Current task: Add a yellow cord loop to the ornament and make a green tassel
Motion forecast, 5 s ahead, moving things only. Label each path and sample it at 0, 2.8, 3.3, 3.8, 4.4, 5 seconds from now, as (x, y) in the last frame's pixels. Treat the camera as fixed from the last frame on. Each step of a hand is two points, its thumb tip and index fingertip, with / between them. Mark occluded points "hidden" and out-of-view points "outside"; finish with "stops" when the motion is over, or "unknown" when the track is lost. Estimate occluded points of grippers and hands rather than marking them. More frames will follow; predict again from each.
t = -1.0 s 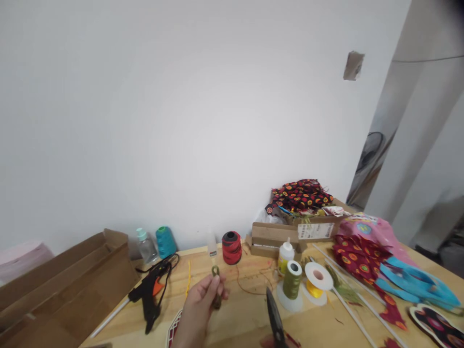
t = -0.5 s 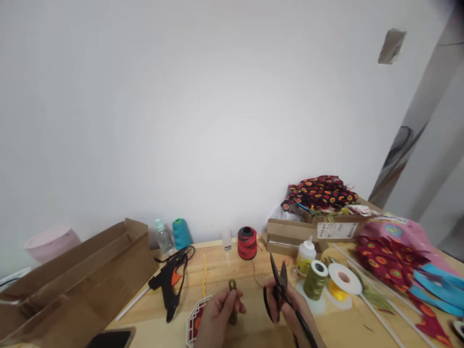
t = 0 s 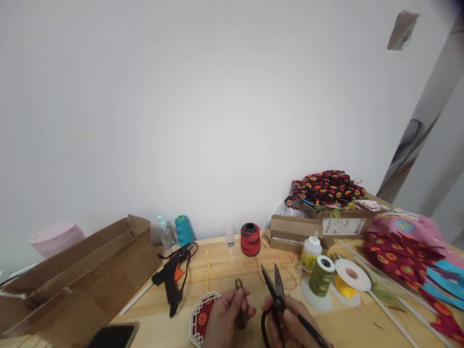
olive green tassel: (240, 302) hidden (244, 304) (233, 288) (224, 292) (229, 290)
black scissors: hidden hidden outside (439, 346) (410, 294) (451, 322)
spool of yellow cord: (350, 280) (350, 280) (350, 280) (350, 280) (350, 280) (363, 269)

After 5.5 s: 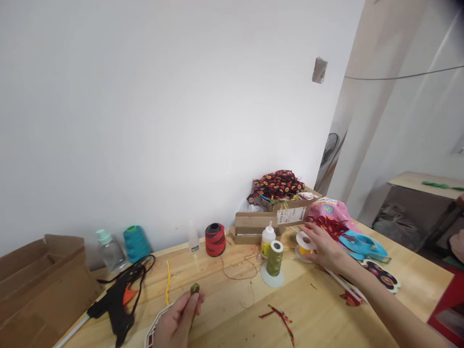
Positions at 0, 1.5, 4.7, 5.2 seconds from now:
olive green tassel: (194, 296) (189, 295) (183, 288) (139, 287)
thin red thread strand: (241, 268) (230, 272) (245, 289) (184, 228)
left hand: (201, 295)/(201, 306) (192, 295)/(192, 315) (188, 282)/(194, 286) unknown
right hand: (305, 252)/(295, 228) (232, 251)/(233, 244) (286, 291)/(277, 309) (266, 172)/(261, 178)

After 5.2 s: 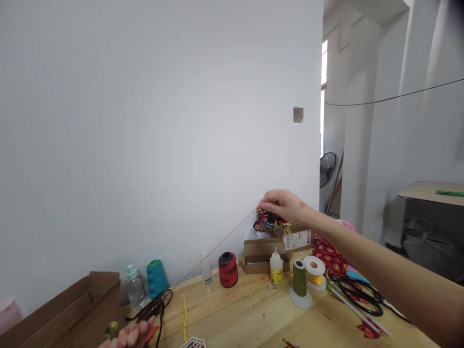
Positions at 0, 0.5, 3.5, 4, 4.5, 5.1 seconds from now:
olive green tassel: (176, 305) (141, 300) (230, 312) (220, 334) (207, 328) (263, 305)
thin red thread strand: (207, 256) (192, 314) (249, 325) (270, 299) (268, 310) (280, 308)
right hand: (262, 207)/(259, 211) (221, 221)/(213, 216) outside (326, 273)/(318, 281) (294, 244)/(296, 267) (282, 259)/(275, 289)

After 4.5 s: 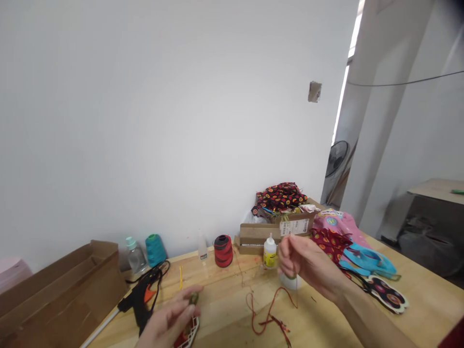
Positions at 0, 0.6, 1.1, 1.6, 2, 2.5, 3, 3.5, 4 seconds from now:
olive green tassel: (193, 304) (250, 289) (240, 277) (208, 203) (232, 218) (217, 189) (210, 171) (240, 203) (289, 237)
thin red thread strand: (254, 295) (266, 295) (260, 292) (250, 249) (251, 276) (257, 245) (247, 226) (264, 231) (303, 291)
left hand: (200, 301)/(197, 321) (253, 277)/(259, 294) (245, 263)/(253, 275) (209, 193)/(216, 197) (237, 207)/(245, 214) (214, 181)/(218, 178) (209, 162)/(214, 159) (250, 192)/(255, 195) (299, 231)/(307, 255)
right hand: (289, 235)/(287, 257) (273, 248)/(263, 276) (276, 272)/(264, 275) (285, 298)/(275, 306) (289, 269)/(274, 254) (286, 295)/(282, 313) (300, 298)/(290, 282) (284, 254)/(277, 266) (325, 252)/(306, 234)

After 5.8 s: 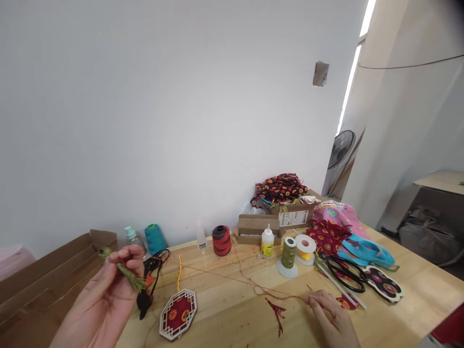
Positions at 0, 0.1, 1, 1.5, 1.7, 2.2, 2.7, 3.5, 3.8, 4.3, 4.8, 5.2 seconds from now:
olive green tassel: (123, 269) (128, 272) (217, 251) (217, 249) (216, 246) (199, 236) (188, 240) (212, 279) (218, 284) (225, 299) (229, 302) (230, 303)
thin red thread strand: (243, 284) (242, 287) (236, 275) (234, 279) (233, 275) (234, 275) (242, 285) (231, 278) (236, 281) (235, 269) (227, 278) (227, 279)
left hand: (125, 261)/(111, 258) (136, 259)/(129, 257) (221, 240)/(228, 249) (220, 236)/(228, 246) (219, 234)/(226, 241) (204, 226)/(211, 231) (193, 231)/(195, 230) (217, 268)/(223, 275) (222, 271)/(228, 277) (235, 279)/(243, 295) (238, 281)/(248, 293) (238, 283)/(247, 298)
right hand: (308, 301)/(305, 308) (309, 303)/(304, 292) (243, 285)/(235, 293) (242, 285)/(234, 293) (241, 289)/(232, 294) (245, 293)/(237, 312) (271, 319)/(269, 341) (239, 281)/(228, 292) (241, 286)/(239, 298) (236, 278)/(235, 275) (232, 282)/(233, 283) (234, 282)/(235, 283)

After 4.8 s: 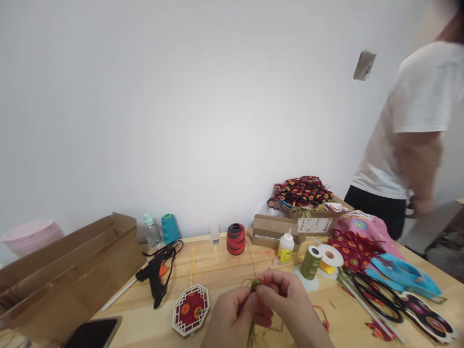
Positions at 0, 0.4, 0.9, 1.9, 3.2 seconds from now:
olive green tassel: (253, 309) (253, 311) (253, 309) (238, 300) (228, 278)
thin red thread strand: (249, 281) (250, 283) (252, 284) (267, 282) (244, 266)
left hand: (264, 288)/(272, 302) (264, 290)/(271, 308) (261, 297)/(258, 330) (246, 284)/(252, 295) (234, 271)/(237, 280)
right hand: (255, 287)/(255, 288) (257, 288)/(258, 289) (257, 287)/(259, 294) (272, 270)/(272, 287) (247, 263)/(247, 280)

